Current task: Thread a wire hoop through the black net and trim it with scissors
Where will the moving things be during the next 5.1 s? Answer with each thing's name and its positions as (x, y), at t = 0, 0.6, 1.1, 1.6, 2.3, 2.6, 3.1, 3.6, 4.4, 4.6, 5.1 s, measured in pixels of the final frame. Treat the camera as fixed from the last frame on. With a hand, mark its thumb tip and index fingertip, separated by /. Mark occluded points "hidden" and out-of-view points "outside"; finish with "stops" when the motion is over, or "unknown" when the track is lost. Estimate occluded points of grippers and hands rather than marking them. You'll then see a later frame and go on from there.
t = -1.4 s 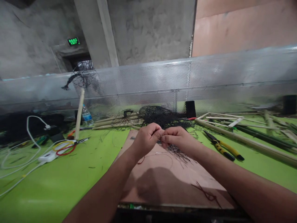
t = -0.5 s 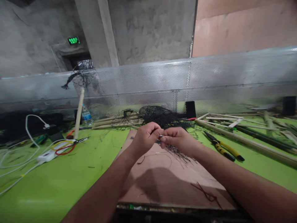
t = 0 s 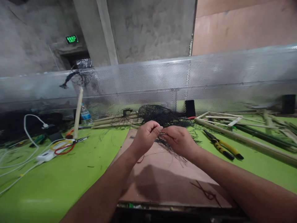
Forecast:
black net: (167, 146) (170, 144) (179, 148) (179, 148) (169, 143) (167, 142) (169, 142) (172, 147) (169, 145) (168, 144) (177, 147)
thin wire hoop: (161, 134) (163, 127) (160, 129) (164, 130) (162, 131) (161, 131) (161, 130) (162, 132) (164, 132) (164, 131) (161, 132)
left hand: (161, 127)/(160, 132) (160, 128)/(156, 132) (158, 130)/(153, 131) (164, 139)/(161, 138) (162, 131)/(161, 134) (160, 128)/(159, 134) (160, 128)/(158, 132) (162, 131)/(160, 134) (163, 130)/(161, 134) (163, 129)/(161, 134) (160, 132)/(157, 133)
right hand: (163, 134)/(161, 137) (166, 128)/(166, 128) (165, 132)/(164, 142) (164, 134)/(161, 135) (166, 131)/(162, 133) (167, 133)/(162, 136) (171, 131)/(163, 128) (164, 134)/(163, 135) (165, 132)/(166, 136) (167, 131)/(167, 136) (164, 132)/(166, 137)

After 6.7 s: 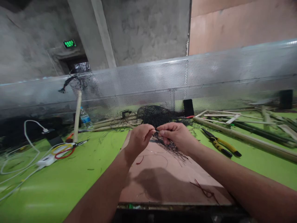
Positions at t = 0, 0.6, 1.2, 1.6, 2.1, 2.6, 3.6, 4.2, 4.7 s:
black net: (171, 147) (167, 145) (174, 148) (167, 146) (168, 146) (177, 148) (172, 147) (166, 145) (175, 148)
right hand: (159, 132)/(158, 130) (162, 132)/(156, 131) (159, 134)/(162, 140) (160, 133)/(162, 138) (162, 133)/(164, 135) (163, 127)/(162, 137) (159, 135)/(158, 136) (165, 133)/(158, 132) (162, 126)/(160, 134)

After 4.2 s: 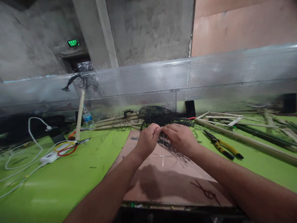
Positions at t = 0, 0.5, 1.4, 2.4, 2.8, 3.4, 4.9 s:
black net: (169, 145) (178, 149) (173, 148) (178, 148) (178, 146) (176, 144) (173, 144)
left hand: (161, 128)/(159, 134) (161, 131)/(159, 134) (161, 131)/(160, 134) (163, 136)/(161, 140) (162, 135)/(160, 139) (162, 132)/(161, 137) (161, 130)/(162, 135)
right hand: (168, 134)/(161, 132) (166, 127)/(163, 134) (163, 136)/(164, 140) (164, 137)/(163, 139) (166, 134)/(163, 131) (166, 130)/(164, 130) (167, 128)/(166, 130)

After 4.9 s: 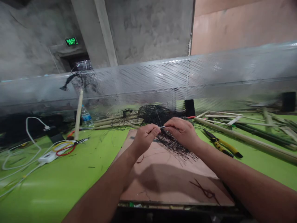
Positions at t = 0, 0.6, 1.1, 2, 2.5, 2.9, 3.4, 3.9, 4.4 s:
thin wire hoop: (161, 128) (161, 129) (163, 132) (161, 135) (162, 138) (162, 134) (161, 133) (163, 135) (162, 132)
left hand: (160, 129)/(161, 134) (162, 131)/(163, 135) (161, 130)/(162, 136) (160, 129)/(161, 140) (164, 136)/(160, 140) (163, 137)/(161, 137) (162, 135)/(160, 134) stops
right hand: (166, 127)/(165, 129) (165, 131)/(160, 129) (166, 129)/(162, 132) (169, 135)/(162, 136) (168, 135)/(162, 137) (166, 135)/(162, 134) (167, 134)/(162, 133) stops

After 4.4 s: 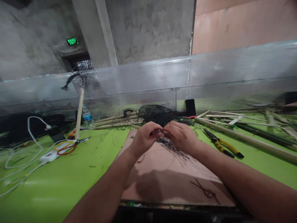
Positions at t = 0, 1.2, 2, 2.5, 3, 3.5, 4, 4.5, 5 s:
left hand: (163, 134)/(162, 131) (159, 130)/(162, 133) (162, 133)/(163, 132) (161, 132)/(161, 130) (160, 132)/(161, 130) (158, 132)/(160, 132) (157, 130)/(157, 129) (158, 134)/(159, 133) (159, 133)/(161, 133)
right hand: (168, 132)/(164, 133) (169, 134)/(163, 135) (165, 131)/(163, 134) (164, 130)/(163, 132) (163, 130)/(163, 133) (163, 130)/(163, 133) (164, 128)/(164, 130) (162, 135)/(163, 135) (162, 133)/(164, 134)

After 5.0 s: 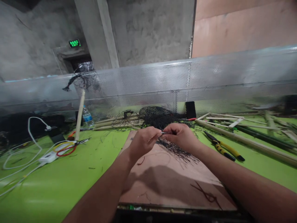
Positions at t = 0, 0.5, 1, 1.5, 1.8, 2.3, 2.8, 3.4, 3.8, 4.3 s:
left hand: (160, 135)/(162, 135) (163, 134)/(165, 135) (158, 133)/(159, 132) (159, 135)/(159, 133) (158, 134)/(159, 133) (159, 133)/(160, 134) (158, 133)/(158, 132) (160, 135)/(161, 135) (160, 135)/(162, 135) (156, 132)/(157, 130)
right hand: (162, 135)/(164, 136) (167, 132)/(167, 135) (165, 137)/(166, 141) (165, 135)/(161, 137) (164, 134)/(161, 131) (164, 133)/(160, 132) (166, 131)/(161, 128) (162, 137)/(166, 139) stops

